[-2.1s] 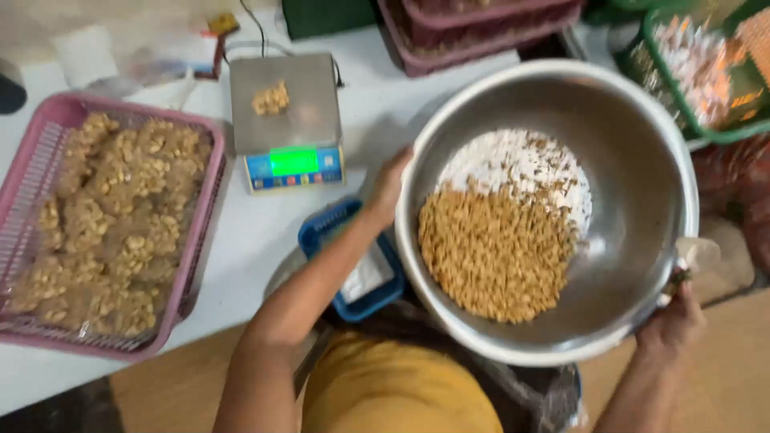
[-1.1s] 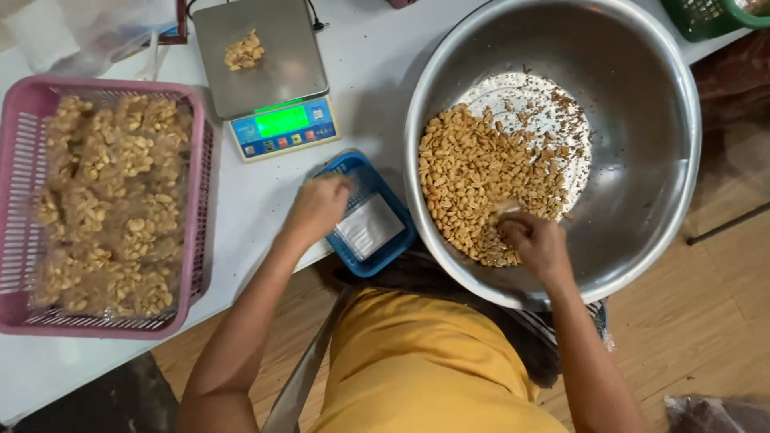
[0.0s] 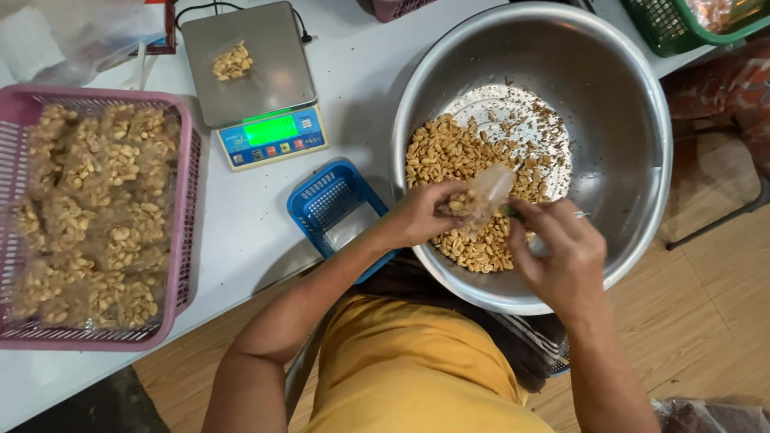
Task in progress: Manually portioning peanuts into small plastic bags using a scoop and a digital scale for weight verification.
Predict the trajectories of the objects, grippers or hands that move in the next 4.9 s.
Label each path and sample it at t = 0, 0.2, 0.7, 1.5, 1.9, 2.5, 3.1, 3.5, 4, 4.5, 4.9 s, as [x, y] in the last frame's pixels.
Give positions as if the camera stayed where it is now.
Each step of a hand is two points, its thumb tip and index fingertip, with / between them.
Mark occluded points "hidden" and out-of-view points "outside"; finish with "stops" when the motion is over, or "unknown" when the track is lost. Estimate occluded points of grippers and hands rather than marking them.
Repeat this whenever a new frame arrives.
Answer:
small clear scoop with green handle: [494, 186] [520, 174] [490, 208] [498, 215] [554, 203] [464, 225] [491, 191] [517, 185] [478, 212] [479, 218] [518, 191]
small clear peanut bag: [232, 61] [232, 61] [232, 61] [43, 116] hidden hidden hidden hidden hidden hidden hidden
small clear peanut bag: [470, 204] [462, 200] [286, 55] [273, 55] [273, 55] [273, 55] [273, 55] [273, 55] [273, 55] hidden hidden
small clear peanut bag: hidden hidden hidden hidden hidden [372, 235] [474, 205] [425, 189] [211, 66] stops
left hand: [465, 220]/[476, 188] [470, 212]/[475, 184] [292, 60]/[293, 68] [55, 123]/[53, 134] [366, 225]/[342, 202] [391, 208]/[396, 202] [465, 227]/[469, 192] [437, 186]/[442, 191] [269, 84]/[281, 63] [103, 215]/[103, 207] [356, 222]/[339, 188]
right hand: [510, 221]/[508, 209] [527, 204]/[529, 190] [505, 227]/[502, 214] [518, 231]/[514, 221] [563, 215]/[562, 210] [494, 232]/[487, 234] [507, 220]/[507, 207] [549, 204]/[541, 203] [490, 230]/[487, 221] [499, 231]/[498, 224] [540, 208]/[531, 198]

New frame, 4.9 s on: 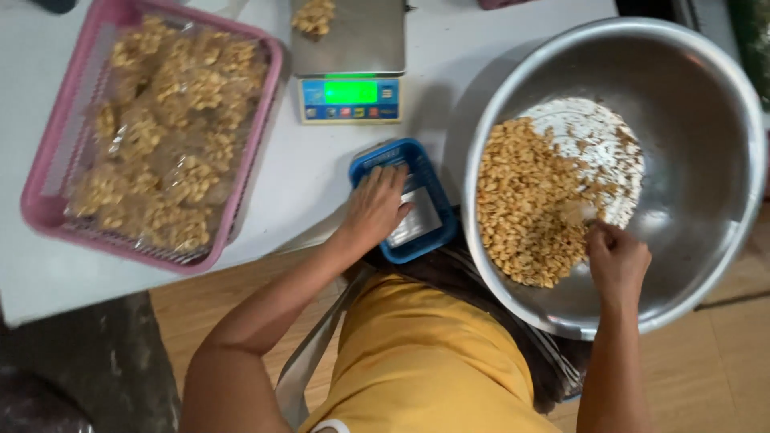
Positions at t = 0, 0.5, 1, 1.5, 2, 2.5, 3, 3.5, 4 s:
small clear scoop with green handle: [581, 214] [502, 225] [556, 204] [586, 205] [569, 214] [547, 218] [547, 238] [545, 233] [544, 228]
small clear peanut bag: [314, 16] [314, 16] [314, 16] [314, 16] [314, 16] [326, 44] [534, 225] [537, 269] [154, 200]
small clear peanut bag: hidden [420, 192] [521, 217] [539, 221] [409, 25] [367, 14] stops
left hand: [411, 205]/[405, 168] [415, 192]/[426, 176] [530, 235]/[522, 218] [536, 237]/[556, 207] [429, 20]/[424, 17] [313, 17]/[318, 20] [536, 219]/[549, 195] [538, 232]/[551, 255] [220, 224]/[169, 200]
right hand: [602, 236]/[593, 224] [535, 237]/[527, 234] [575, 239]/[579, 219] [611, 238]/[608, 221] [596, 231]/[586, 223] [572, 239]/[563, 231] [570, 249]/[564, 235] [553, 248]/[556, 236] [567, 239]/[563, 238]

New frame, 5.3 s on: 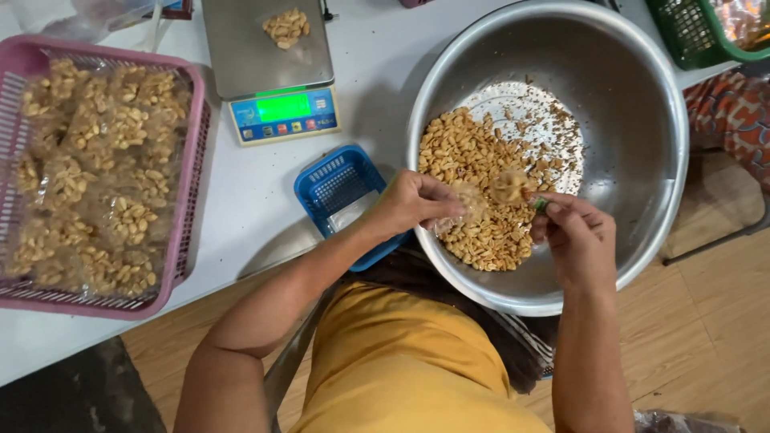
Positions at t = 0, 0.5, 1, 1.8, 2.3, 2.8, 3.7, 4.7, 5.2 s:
small clear scoop with green handle: [510, 188] [524, 183] [519, 202] [501, 206] [494, 207] [477, 210] [484, 206] [532, 176] [475, 212]
small clear peanut bag: [458, 207] [488, 201] [294, 17] [234, 32] stops
small clear peanut bag: hidden hidden hidden hidden hidden [350, 200] [378, 179] [494, 204] [469, 179]
left hand: [464, 212]/[458, 202] [483, 222]/[497, 189] [289, 13]/[290, 10] outside/[5, 143] [305, 183]/[302, 161] [346, 184]/[345, 181] [379, 175]/[385, 156] [489, 218]/[501, 193] [464, 179]/[463, 176]
right hand: [551, 207]/[541, 201] [559, 211]/[550, 194] [545, 220]/[536, 217] [524, 217]/[522, 209] [516, 212]/[517, 233] [483, 223]/[476, 217] [516, 210]/[508, 214] [557, 204]/[550, 187] [483, 217]/[476, 214]

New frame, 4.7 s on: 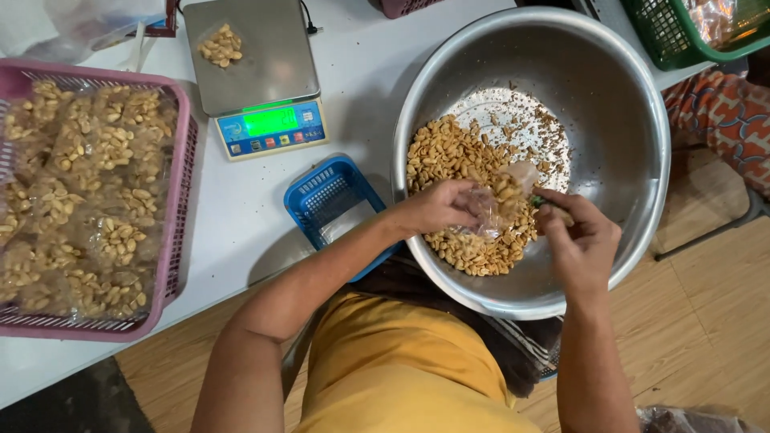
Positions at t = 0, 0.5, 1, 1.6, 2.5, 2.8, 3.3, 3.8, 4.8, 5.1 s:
small clear scoop with green handle: [519, 182] [465, 218] [505, 177] [517, 182] [504, 193] [489, 206] [480, 212] [491, 219] [475, 249] [460, 233]
small clear peanut bag: [220, 46] [220, 46] [220, 46] [220, 46] [220, 46] [218, 48] [417, 200] [28, 208] hidden hidden
small clear peanut bag: [484, 209] [458, 185] [462, 195] [482, 199] [298, 52] [283, 46] stops
small clear peanut bag: hidden hidden hidden hidden hidden hidden hidden hidden [341, 211] [371, 223]
left hand: [479, 224]/[490, 198] [452, 186]/[451, 183] [462, 197]/[460, 186] [484, 217]/[494, 189] [308, 45]/[306, 45] [216, 56]/[219, 54] [423, 185]/[436, 170] [59, 259]/[34, 240] [334, 199]/[340, 197] [374, 216]/[381, 208]
right hand: [544, 208]/[537, 192] [474, 222]/[467, 219] [540, 205]/[529, 190] [551, 207]/[542, 195] [532, 209]/[523, 200] [516, 219]/[507, 210] [504, 226]/[498, 215] [516, 233]/[505, 224] [489, 250]/[483, 249] [494, 242]/[484, 241]

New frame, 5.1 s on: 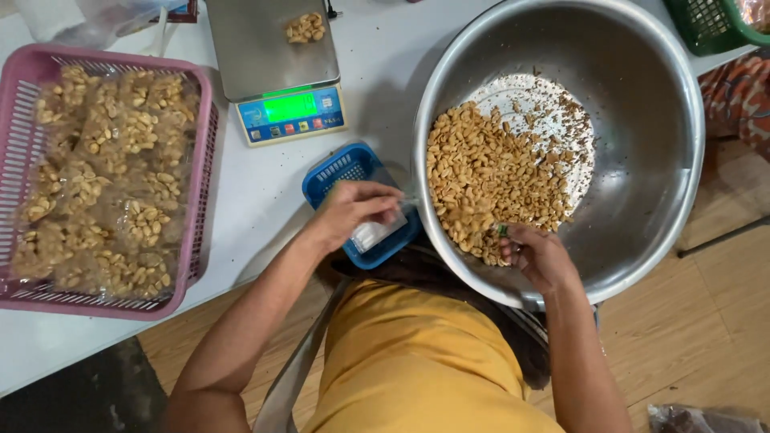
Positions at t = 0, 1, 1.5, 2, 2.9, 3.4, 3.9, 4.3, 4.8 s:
small clear scoop with green handle: [479, 221] [553, 172] [517, 203] [508, 201] [532, 184] [478, 201] [510, 176] [534, 173] [518, 193]
small clear peanut bag: [304, 28] [304, 28] [304, 28] [247, 44] hidden hidden hidden hidden hidden
small clear peanut bag: [391, 207] [498, 198] [271, 19] [261, 23] [241, 30] stops
small clear peanut bag: hidden hidden hidden hidden hidden [395, 216] [491, 190] [478, 207] [300, 35]
left hand: [393, 202]/[400, 194] [497, 209]/[505, 191] [279, 17]/[283, 14] [210, 30]/[214, 27] [367, 205]/[358, 202] [414, 200]/[415, 198] [480, 212]/[489, 184] [482, 201]/[489, 193] [300, 52]/[304, 39]
right hand: [513, 231]/[503, 230] [581, 203]/[577, 186] [539, 221]/[530, 207] [535, 219]/[530, 206] [532, 203]/[534, 202] [513, 210]/[500, 207] [533, 208]/[532, 193] [571, 196]/[562, 187] [547, 207]/[539, 200]

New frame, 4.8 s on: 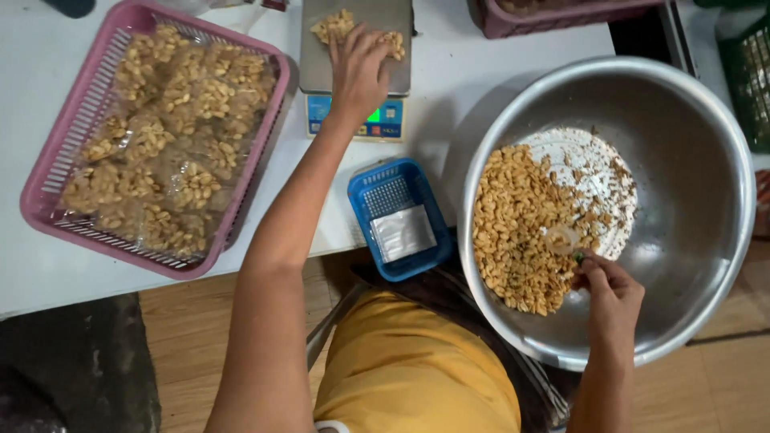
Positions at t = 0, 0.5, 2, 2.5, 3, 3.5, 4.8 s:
small clear scoop with green handle: [561, 241] [547, 243] [547, 222] [571, 221] [586, 224] [546, 246] hidden
small clear peanut bag: [390, 45] [380, 35] [380, 35] [380, 35] [380, 35] [380, 35] [530, 246]
small clear peanut bag: hidden hidden [499, 223] [534, 232] [519, 221] [324, 32] [324, 32]
right hand: [588, 261]/[580, 252] [573, 263]/[564, 255] [586, 248]/[571, 235] [595, 256]/[590, 238] [617, 253]/[612, 245] [573, 267]/[564, 258] [552, 270]/[544, 262]

